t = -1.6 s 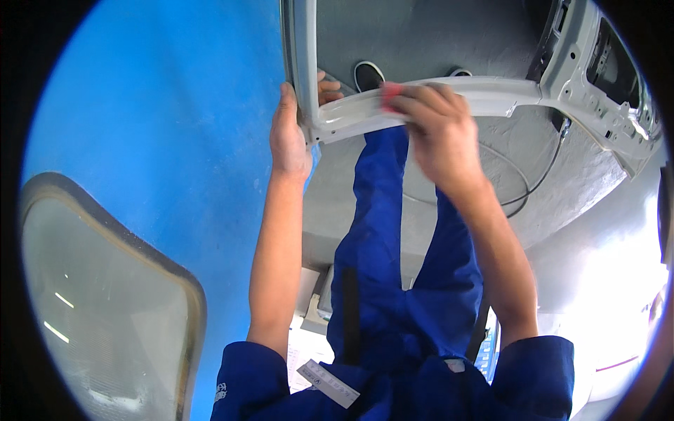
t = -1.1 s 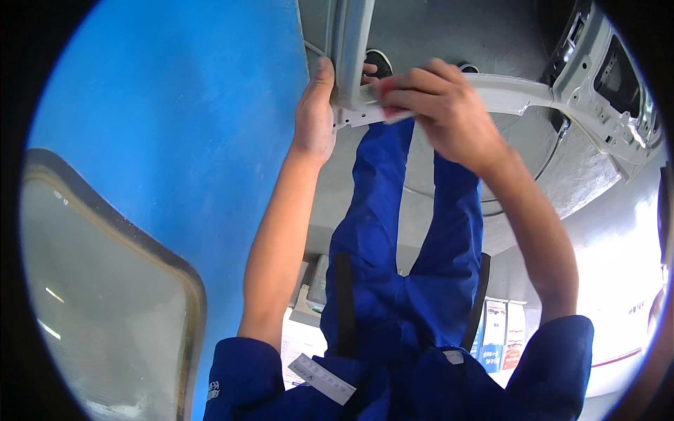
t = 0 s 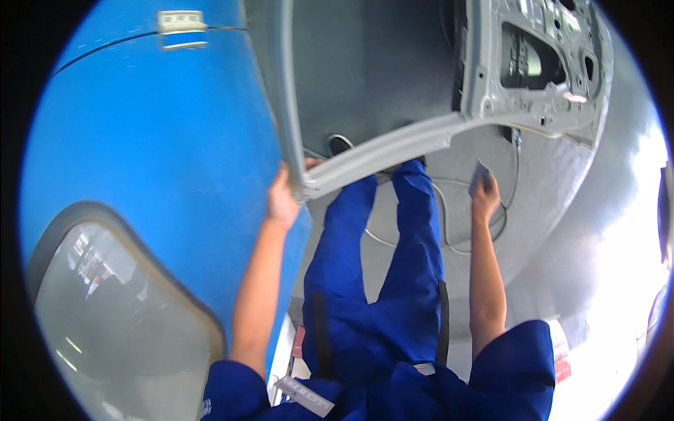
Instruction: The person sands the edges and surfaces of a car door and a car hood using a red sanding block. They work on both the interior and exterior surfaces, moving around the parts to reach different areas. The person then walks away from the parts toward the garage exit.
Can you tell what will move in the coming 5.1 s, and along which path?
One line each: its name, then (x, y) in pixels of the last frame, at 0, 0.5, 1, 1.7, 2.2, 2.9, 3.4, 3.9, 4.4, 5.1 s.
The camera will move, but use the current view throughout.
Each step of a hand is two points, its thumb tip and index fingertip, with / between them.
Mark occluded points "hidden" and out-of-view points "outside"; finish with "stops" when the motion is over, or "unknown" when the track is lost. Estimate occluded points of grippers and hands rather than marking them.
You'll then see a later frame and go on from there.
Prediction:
red and gray sanding block: (480, 179) (467, 176) (281, 99) (281, 123) (300, 131) (286, 91) (299, 169) (289, 49) hidden hidden
left hand: (282, 161)/(310, 160) (294, 155)/(314, 163) (304, 154)/(329, 160) (325, 176)/(333, 164) (325, 158)/(317, 157) (329, 158)/(321, 162) (343, 148)/(332, 148) (328, 165)/(321, 175) (336, 178)/(332, 163) (345, 151)/(328, 147)
right hand: (480, 175)/(484, 169) (477, 173)/(477, 164) (301, 119)/(274, 100) (289, 120)/(272, 124) (310, 136)/(302, 135) (291, 89)/(282, 92) (302, 168)/(295, 171) (299, 50)/(293, 56) (306, 145)/(294, 154) (305, 166)/(300, 182)

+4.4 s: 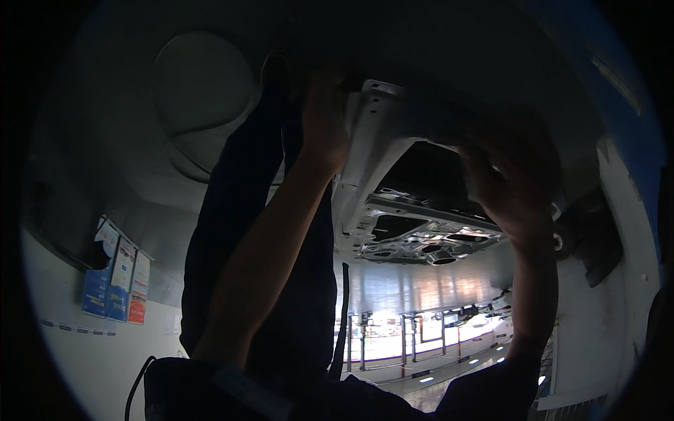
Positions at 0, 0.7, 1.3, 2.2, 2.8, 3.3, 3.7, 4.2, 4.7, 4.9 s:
red and gray sanding block: hidden hidden hidden hidden (413, 83) (435, 84) (416, 57) (447, 94) (554, 129) (534, 196)
left hand: (327, 84)/(349, 73) (373, 112)/(385, 85) (353, 81)/(378, 109) (378, 77)/(399, 84) (377, 75)/(403, 76) (373, 70)/(400, 97) (370, 69)/(398, 86) (375, 75)/(401, 78) (369, 80)/(396, 79) (368, 100)/(378, 84)
right hand: (455, 152)/(457, 130) (425, 129)/(404, 110) (391, 99)/(335, 86) (407, 100)/(364, 84) (425, 89)/(408, 75) (436, 91)/(424, 62) (441, 111)/(432, 88) (412, 99)/(439, 52) (528, 113)/(557, 103) (531, 174)/(549, 168)

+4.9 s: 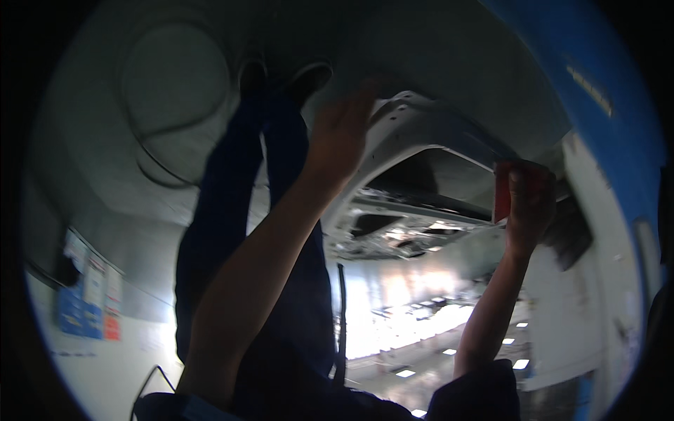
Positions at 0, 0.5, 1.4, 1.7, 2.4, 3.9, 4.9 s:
red and gray sanding block: (513, 191) (413, 226) (198, 293) hidden (556, 76) (522, 170) (487, 141)
left hand: (369, 105)/(377, 89) (384, 57)/(338, 62) (557, 259)/(551, 251) (506, 296)/(500, 286) (490, 286)/(489, 276) (478, 181)/(484, 135) (481, 173)/(483, 143)
right hand: (511, 172)/(525, 167) (427, 216)/(417, 212) (229, 294)/(191, 291) (133, 314)/(43, 297) (552, 121)/(534, 68) (516, 178)/(519, 175) (489, 148)/(495, 142)

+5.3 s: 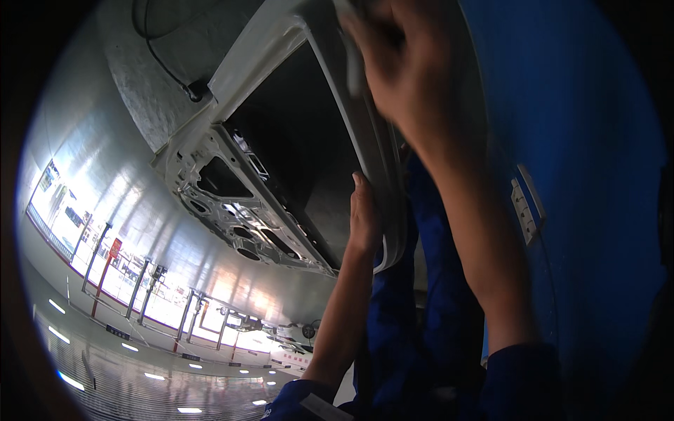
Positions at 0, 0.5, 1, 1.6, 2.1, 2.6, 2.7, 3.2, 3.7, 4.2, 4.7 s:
red and gray sanding block: (353, 37) (340, 86) (394, 229) (389, 254) (386, 268) hidden hidden hidden hidden hidden hidden
left hand: (350, 170)/(384, 162) (342, 167)/(373, 144) (324, 150)/(357, 129) (370, 245)/(390, 210) (359, 241)/(383, 211) (370, 241)/(383, 207) (366, 238)/(379, 207) (358, 254)/(369, 233) (356, 262)/(367, 248) (355, 267)/(362, 249) (349, 263)/(362, 248)
right hand: (349, 39)/(357, 42) (358, 73)/(354, 59) (395, 233)/(397, 236) (384, 211)/(396, 197) (382, 264)/(385, 262) (393, 214)/(398, 213) (388, 223)/(392, 223) (380, 248)/(386, 246) (362, 270)/(364, 270) stops

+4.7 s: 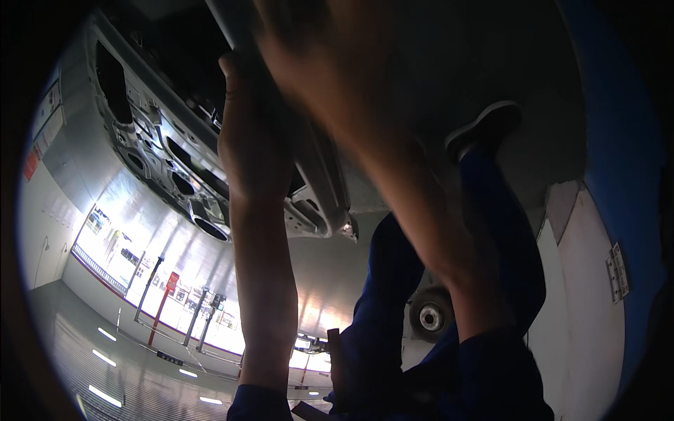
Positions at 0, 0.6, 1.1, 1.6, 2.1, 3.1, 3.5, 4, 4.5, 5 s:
red and gray sanding block: hidden (348, 207) (353, 196) (365, 190) (366, 185) (346, 152) (381, 244) (353, 217) (356, 217) (349, 218)
left hand: (213, 70)/(272, 37) (197, 66)/(257, 6) (295, 140)/(316, 125) (324, 155)/(310, 110) (312, 156)/(330, 155) (304, 140)/(314, 132) (258, 218)/(257, 199) (353, 216)/(366, 194) (355, 216)/(362, 204) (355, 215)/(361, 204)
right hand: (300, 104)/(301, 91) (338, 204)/(338, 198) (342, 200)/(349, 195) (355, 203)/(367, 190) (358, 181)/(370, 181) (333, 149)/(354, 147) (372, 246)/(373, 236) (366, 211)/(344, 224) (368, 217)/(353, 221) (362, 218)/(351, 223)

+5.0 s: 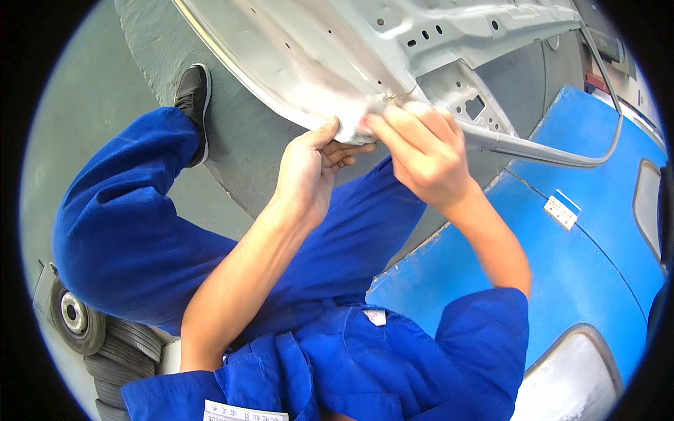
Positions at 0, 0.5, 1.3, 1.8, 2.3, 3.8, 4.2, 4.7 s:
red and gray sanding block: (372, 118) (393, 144) (388, 163) (387, 132) (392, 142) (428, 134) (446, 138) (435, 104)
left hand: (330, 116)/(358, 125) (322, 118)/(351, 122) (319, 114)/(344, 115) (316, 115)/(344, 115) (317, 113)/(344, 114) (316, 116)/(340, 116) (317, 115)/(340, 116) (319, 121)/(341, 119)
right hand: (398, 144)/(388, 128) (390, 155)/(379, 140) (396, 170)/(394, 157) (389, 143)/(394, 130) (386, 160)/(387, 151) (430, 154)/(427, 133) (438, 159)/(436, 141) (441, 135)/(433, 103)

